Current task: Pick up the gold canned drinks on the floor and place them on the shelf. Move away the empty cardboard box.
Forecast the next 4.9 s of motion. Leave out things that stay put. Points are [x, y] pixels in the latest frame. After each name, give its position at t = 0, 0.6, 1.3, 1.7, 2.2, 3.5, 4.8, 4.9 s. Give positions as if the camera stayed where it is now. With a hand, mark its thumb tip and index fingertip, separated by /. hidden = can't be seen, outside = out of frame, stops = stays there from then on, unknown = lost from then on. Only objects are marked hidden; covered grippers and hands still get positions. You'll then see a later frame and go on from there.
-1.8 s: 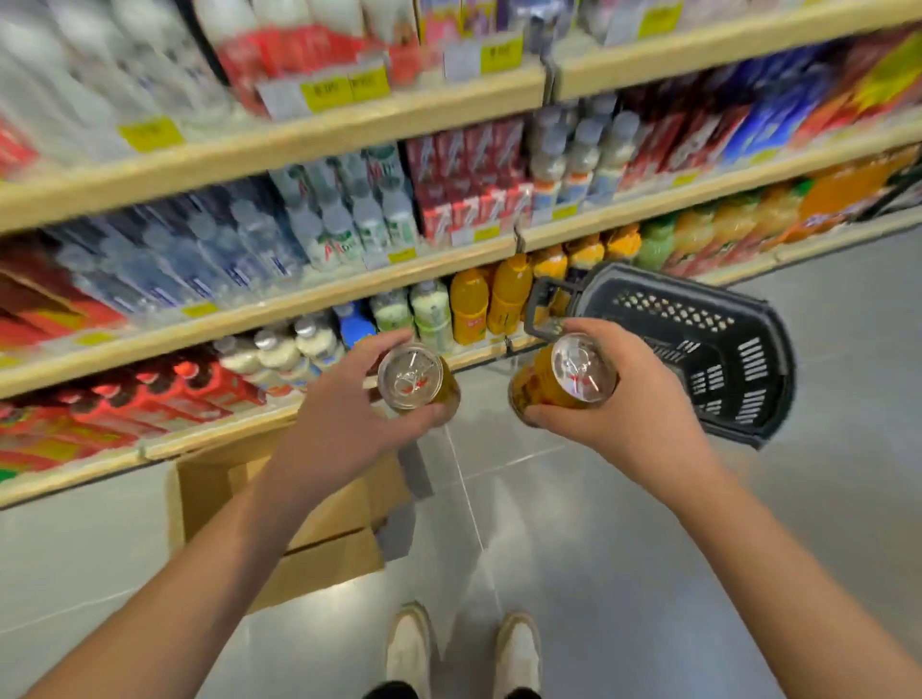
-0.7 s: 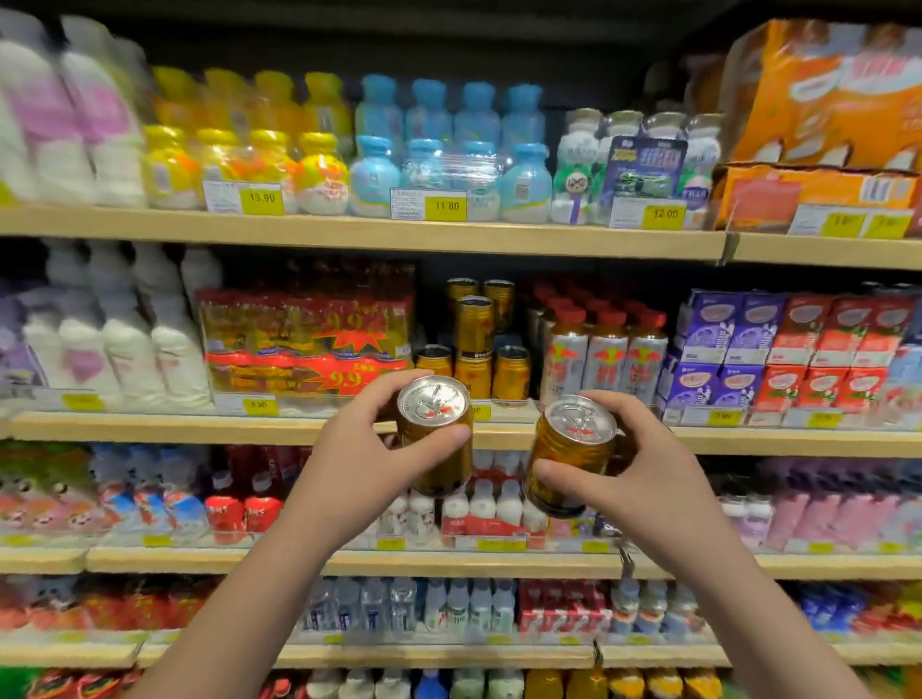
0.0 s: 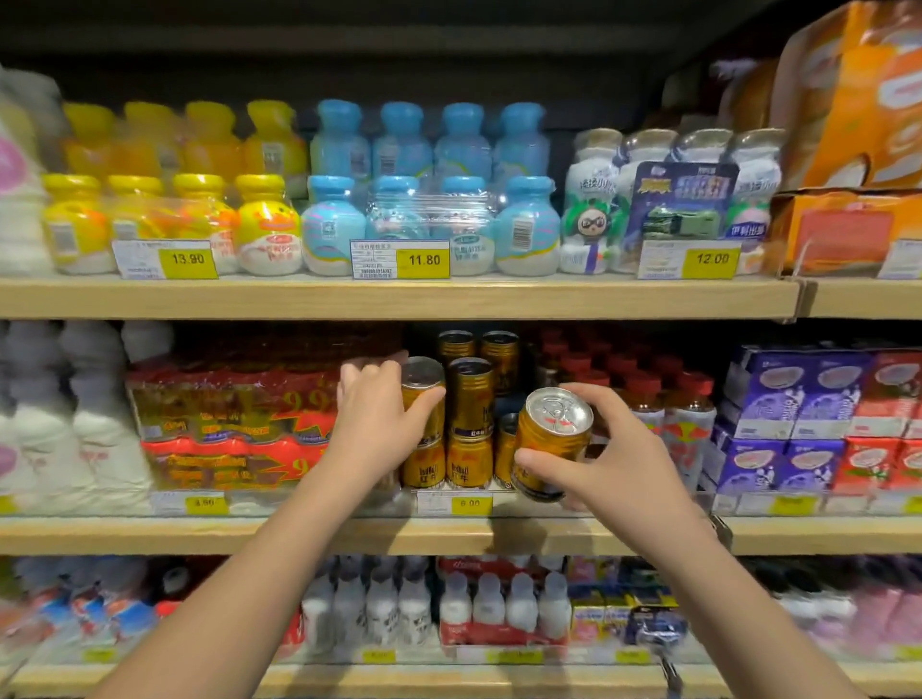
gold drink can: [549, 442] [561, 428] [540, 393] [516, 393] [514, 391] hidden hidden hidden
left hand: [437, 387]/[400, 388] [425, 392]/[414, 367] [418, 393]/[396, 363] [397, 414]/[381, 366] [411, 417]/[394, 371] outside outside outside
right hand: [520, 458]/[556, 386] [535, 446]/[565, 374] [515, 399]/[545, 354] [499, 392]/[530, 359] [493, 388]/[523, 360] outside outside outside

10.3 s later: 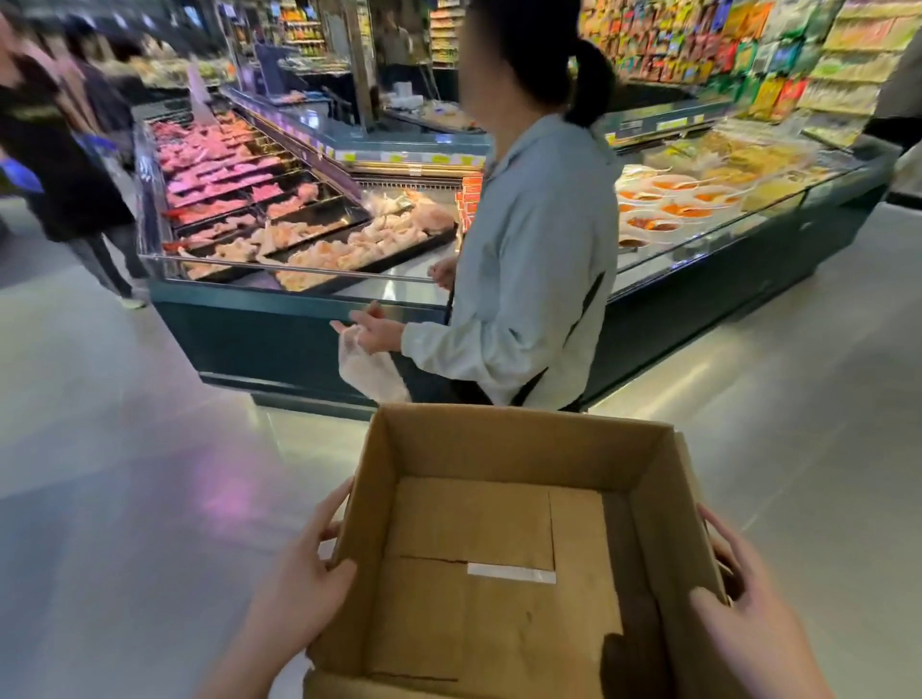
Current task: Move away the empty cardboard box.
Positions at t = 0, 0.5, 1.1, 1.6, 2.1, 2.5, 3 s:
empty cardboard box: [516, 565] [502, 535] [434, 428] [435, 412] [442, 465] [445, 486] [445, 488]
left hand: [358, 544]/[357, 477] [354, 544]/[350, 472] [336, 425]/[331, 384] [361, 404]/[357, 372] [389, 453]/[387, 429] [393, 477]/[396, 454] [395, 475]/[393, 454]
right hand: [687, 595]/[690, 503] [644, 527]/[644, 456] [534, 430]/[539, 379] [509, 415]/[515, 384] [497, 468]/[500, 442] [494, 489]/[497, 464] [491, 486]/[496, 464]

